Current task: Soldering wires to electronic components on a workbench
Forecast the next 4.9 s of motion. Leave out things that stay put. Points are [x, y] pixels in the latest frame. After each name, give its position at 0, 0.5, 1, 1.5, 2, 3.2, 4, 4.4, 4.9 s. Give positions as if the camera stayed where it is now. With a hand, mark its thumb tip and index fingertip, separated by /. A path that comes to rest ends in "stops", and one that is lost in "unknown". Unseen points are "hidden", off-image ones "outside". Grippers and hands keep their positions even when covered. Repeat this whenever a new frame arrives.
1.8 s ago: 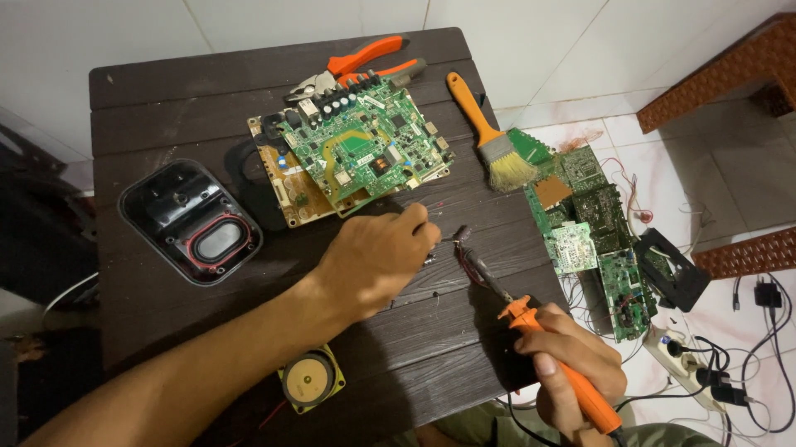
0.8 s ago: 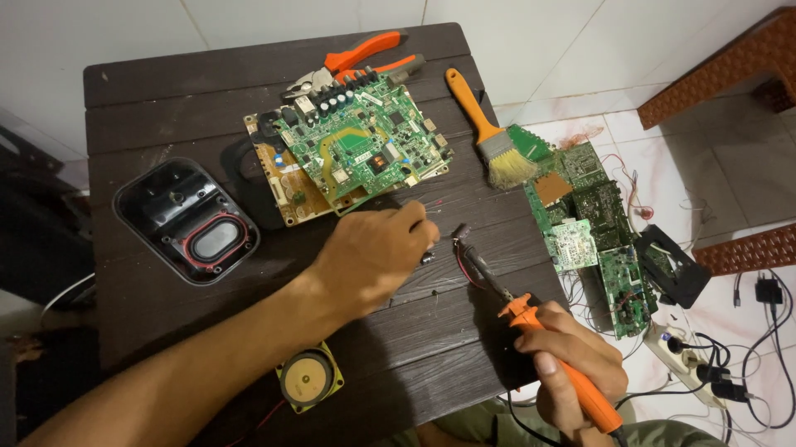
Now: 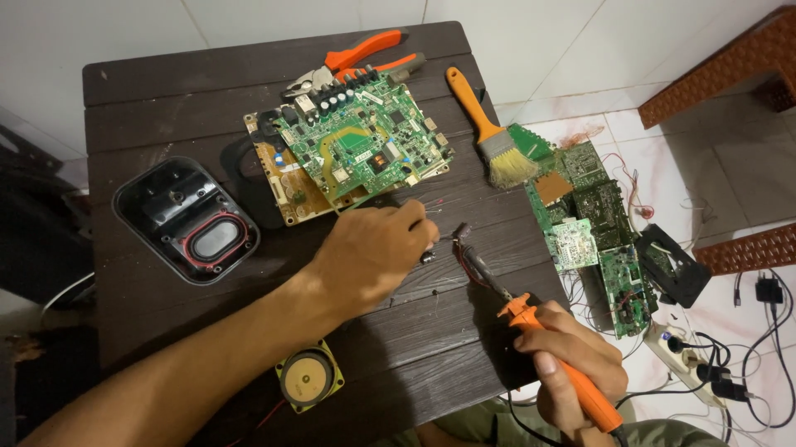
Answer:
orange-handled soldering iron: [527, 318] [527, 316] [527, 316] [528, 316] [527, 319] [557, 311] [682, 314] [752, 331] outside
short black wire: [444, 238] [445, 237] [445, 238] [446, 238] [445, 240] [445, 239] [446, 239] [446, 239] [460, 243]
left hand: [425, 235]/[418, 241] [426, 233]/[416, 243] [423, 235]/[418, 243] [419, 233]/[419, 245] [417, 233]/[415, 249] [423, 236]/[422, 241] [417, 242]/[431, 239] [418, 248]/[434, 237] [428, 244]/[451, 235]
right hand: [545, 354]/[520, 349] [545, 352]/[519, 347] [546, 354]/[519, 346] [546, 352]/[521, 344] [546, 358]/[520, 350] [565, 354]/[545, 323] [684, 384]/[681, 328] [730, 400]/[745, 333] outside

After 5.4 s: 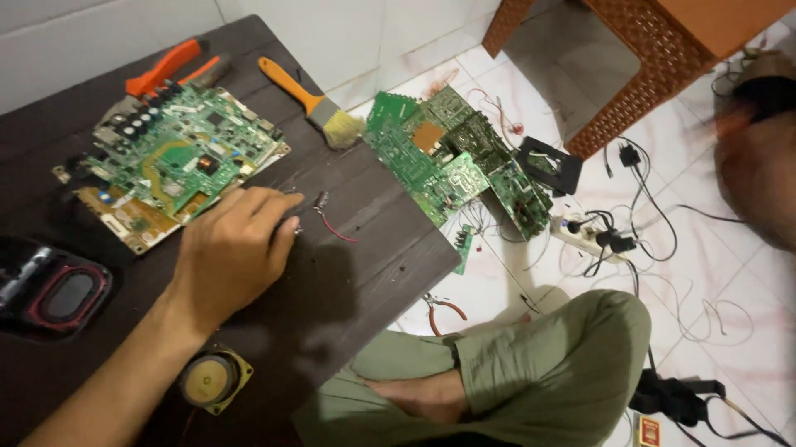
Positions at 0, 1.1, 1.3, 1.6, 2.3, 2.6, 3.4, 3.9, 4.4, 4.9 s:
orange-handled soldering iron: [734, 122] [516, 284] [516, 286] stops
small connector with red wire: [321, 201] [319, 204] [323, 204] [315, 208] [311, 198] [315, 213] [319, 218] stops
left hand: [302, 215]/[297, 204] [322, 198]/[317, 189] [325, 199]/[322, 190] [321, 205]/[316, 196] [296, 207]/[292, 185] [302, 225]/[294, 199] [297, 225]/[300, 210] [300, 229]/[303, 212] stops
right hand: [680, 197]/[679, 172] [524, 299]/[522, 285] [525, 304]/[526, 286] [524, 282]/[541, 263] [361, 252]/[362, 209] [334, 223]/[330, 199] [325, 231]/[320, 212] [321, 234]/[319, 220] [320, 236]/[325, 227] [316, 238]/[324, 230]

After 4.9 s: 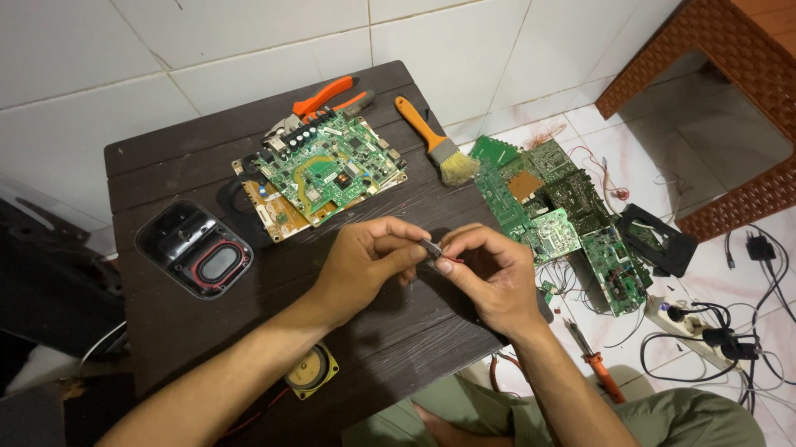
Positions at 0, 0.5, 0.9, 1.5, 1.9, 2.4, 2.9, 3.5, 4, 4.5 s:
orange-handled soldering iron: [596, 361] [596, 361] [596, 361] [595, 361] [594, 360] [673, 284] [554, 285] [526, 283] stops
small connector with red wire: [432, 248] [435, 244] [432, 247] [420, 241] [423, 246] [416, 237] [422, 243] stops
left hand: [421, 252]/[425, 239] [423, 252]/[426, 236] [421, 250]/[427, 238] [411, 239]/[423, 232] [414, 245]/[426, 237] [406, 240]/[419, 229] [410, 243]/[421, 233] stops
right hand: [436, 261]/[445, 255] [441, 255]/[445, 245] [438, 259]/[441, 245] [588, 356]/[610, 365] [590, 361]/[607, 383] [662, 309]/[678, 286] [571, 308]/[571, 274] [550, 302]/[545, 271] stops

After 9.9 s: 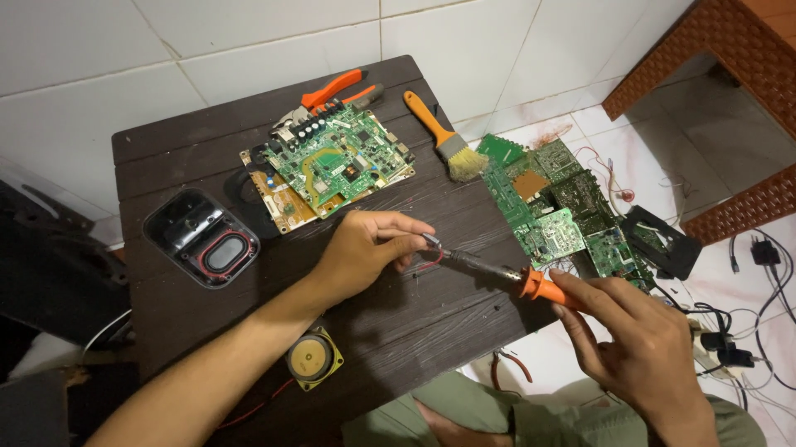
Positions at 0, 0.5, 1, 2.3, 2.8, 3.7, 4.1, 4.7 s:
orange-handled soldering iron: [535, 284] [537, 285] [536, 285] [538, 285] [538, 283] [537, 286] [540, 287] [551, 307]
right hand: [557, 305]/[554, 275] [562, 301]/[556, 272] [565, 301]/[557, 272] [565, 301]/[559, 272] [565, 301]/[557, 274] [566, 302]/[559, 273] [567, 305]/[560, 277] [570, 353]/[555, 341]

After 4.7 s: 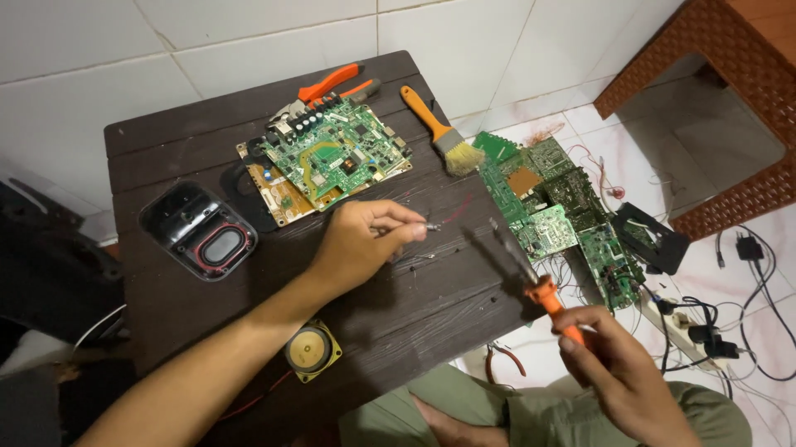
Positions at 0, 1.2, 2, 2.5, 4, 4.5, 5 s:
orange-handled soldering iron: [547, 298] [601, 346] [604, 354] [561, 370] [561, 370] [561, 370] hidden
small connector with red wire: [433, 227] [441, 223] [421, 213] [416, 205] [433, 225] [435, 246] [440, 269]
short black wire: [420, 258] [420, 258] [420, 258] [420, 258] [470, 234] [464, 265] [469, 291]
left hand: [422, 230]/[424, 227] [430, 227]/[434, 206] [413, 219]/[416, 200] [406, 208]/[412, 188] [421, 229]/[427, 213] [425, 243]/[437, 240] [431, 266]/[436, 262]
right hand: [566, 343]/[552, 332] [613, 365]/[603, 352] [613, 373]/[632, 349] [431, 276]/[431, 271] [477, 232]/[475, 228] [465, 273]/[469, 268] [482, 301]/[485, 299]

